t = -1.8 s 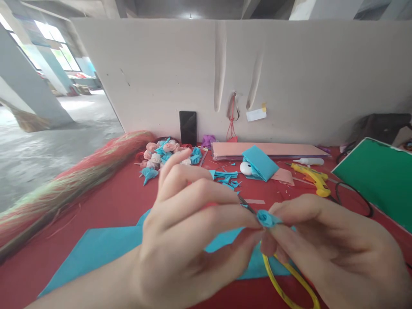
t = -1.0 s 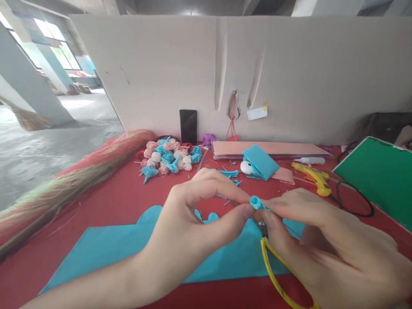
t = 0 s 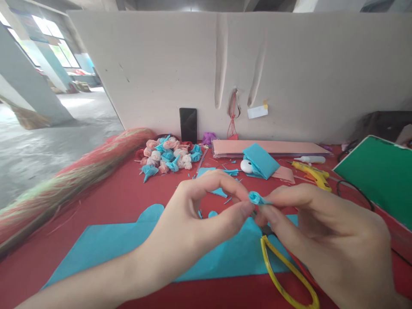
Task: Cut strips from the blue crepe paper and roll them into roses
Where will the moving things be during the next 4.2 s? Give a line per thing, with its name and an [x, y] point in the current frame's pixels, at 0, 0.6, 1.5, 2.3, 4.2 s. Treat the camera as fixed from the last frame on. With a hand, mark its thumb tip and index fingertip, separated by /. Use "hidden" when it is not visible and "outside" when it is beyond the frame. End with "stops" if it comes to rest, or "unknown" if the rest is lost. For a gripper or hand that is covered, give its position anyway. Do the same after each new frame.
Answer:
right hand: [257, 210]/[261, 216] [264, 207]/[267, 218] [252, 204]/[260, 222] [262, 203]/[265, 215] [244, 208]/[261, 224]

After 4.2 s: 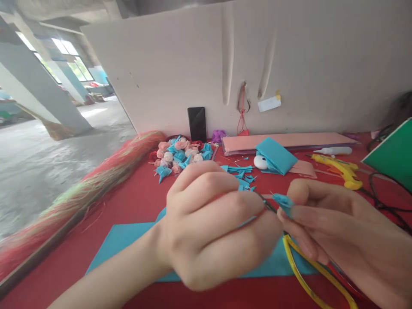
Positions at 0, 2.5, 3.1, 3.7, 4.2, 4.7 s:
small blue crepe paper rose: [283, 203] [282, 201] [287, 203] [301, 224] [297, 222] [303, 232]
right hand: [274, 207]/[296, 225] [268, 200]/[263, 204] [283, 215]/[295, 220] [297, 229]/[310, 227] [285, 214]/[293, 230] [291, 222]/[293, 231]

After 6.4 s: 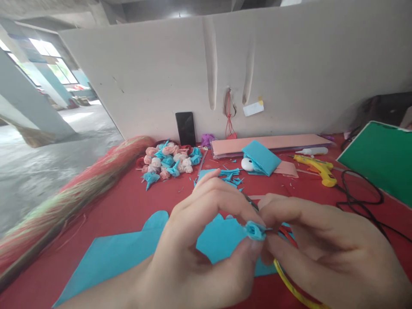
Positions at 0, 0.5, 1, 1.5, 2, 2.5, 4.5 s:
small blue crepe paper rose: [255, 231] [244, 237] [241, 244] [242, 243] [241, 237] [245, 233] [244, 221]
left hand: [252, 229]/[270, 240] [241, 242]/[263, 249] [229, 247]/[247, 252] [231, 243]/[254, 253] [230, 244]/[252, 249] [237, 239]/[251, 241] unknown
right hand: [255, 238]/[252, 239] [253, 232]/[255, 248] [250, 238]/[257, 259] [245, 237]/[253, 273] [251, 235]/[259, 262] [247, 239]/[246, 259] [246, 218]/[243, 233]

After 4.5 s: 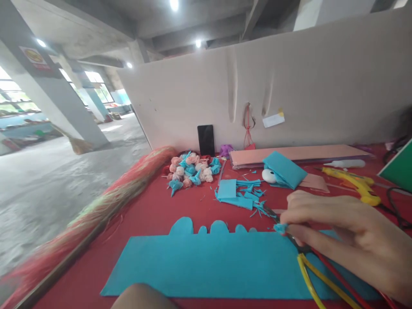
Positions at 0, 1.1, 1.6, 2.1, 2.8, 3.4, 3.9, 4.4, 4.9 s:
small blue crepe paper rose: [281, 228] [282, 226] [284, 223] [294, 250] [282, 266] [277, 261] [275, 261] [281, 277] [288, 278]
right hand: [283, 226]/[280, 240] [287, 223]/[285, 241] [295, 222]/[289, 235] [297, 248]/[306, 267] [286, 257]/[290, 285] [286, 257]/[281, 278] [285, 256]/[300, 288] [281, 265]/[278, 287] [284, 270]/[291, 292]

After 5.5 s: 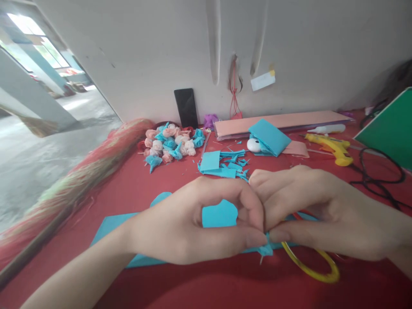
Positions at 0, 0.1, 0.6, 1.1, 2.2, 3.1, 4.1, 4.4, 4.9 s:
small blue crepe paper rose: [266, 247] [266, 246] [272, 231] [259, 226] [258, 215] [260, 218] [255, 196] [260, 198] [259, 202]
left hand: [260, 239]/[257, 246] [257, 236]/[259, 239] [246, 229]/[282, 223] [247, 226]/[284, 237] [262, 220]/[273, 225] [242, 216]/[266, 230] [244, 192]/[261, 186] [259, 193]/[277, 187] [259, 202]/[285, 206]
right hand: [260, 239]/[262, 253] [260, 237]/[264, 251] [282, 213]/[275, 233] [272, 211]/[293, 245] [282, 206]/[263, 222] [302, 197]/[263, 218] [274, 195]/[254, 206] [284, 191]/[263, 209] [286, 197]/[262, 214]

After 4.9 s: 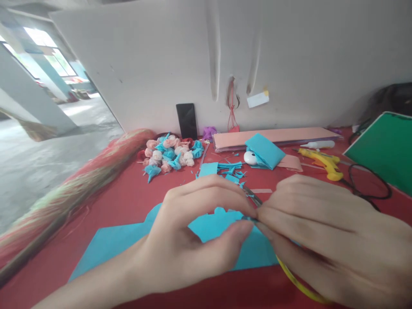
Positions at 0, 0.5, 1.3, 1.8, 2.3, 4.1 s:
small blue crepe paper rose: [250, 221] [250, 225] [237, 229] [244, 247] [250, 262] [240, 260]
blue crepe paper petal: [153, 213] [153, 213] hidden hidden hidden [178, 210]
left hand: [250, 221]/[270, 225] [259, 240]/[267, 225] [206, 189]/[211, 196] [177, 217]/[186, 215] [182, 216]/[183, 217] [178, 206]/[175, 210]
right hand: [272, 217]/[253, 231] [269, 219]/[266, 240] [245, 225]/[247, 242] unknown

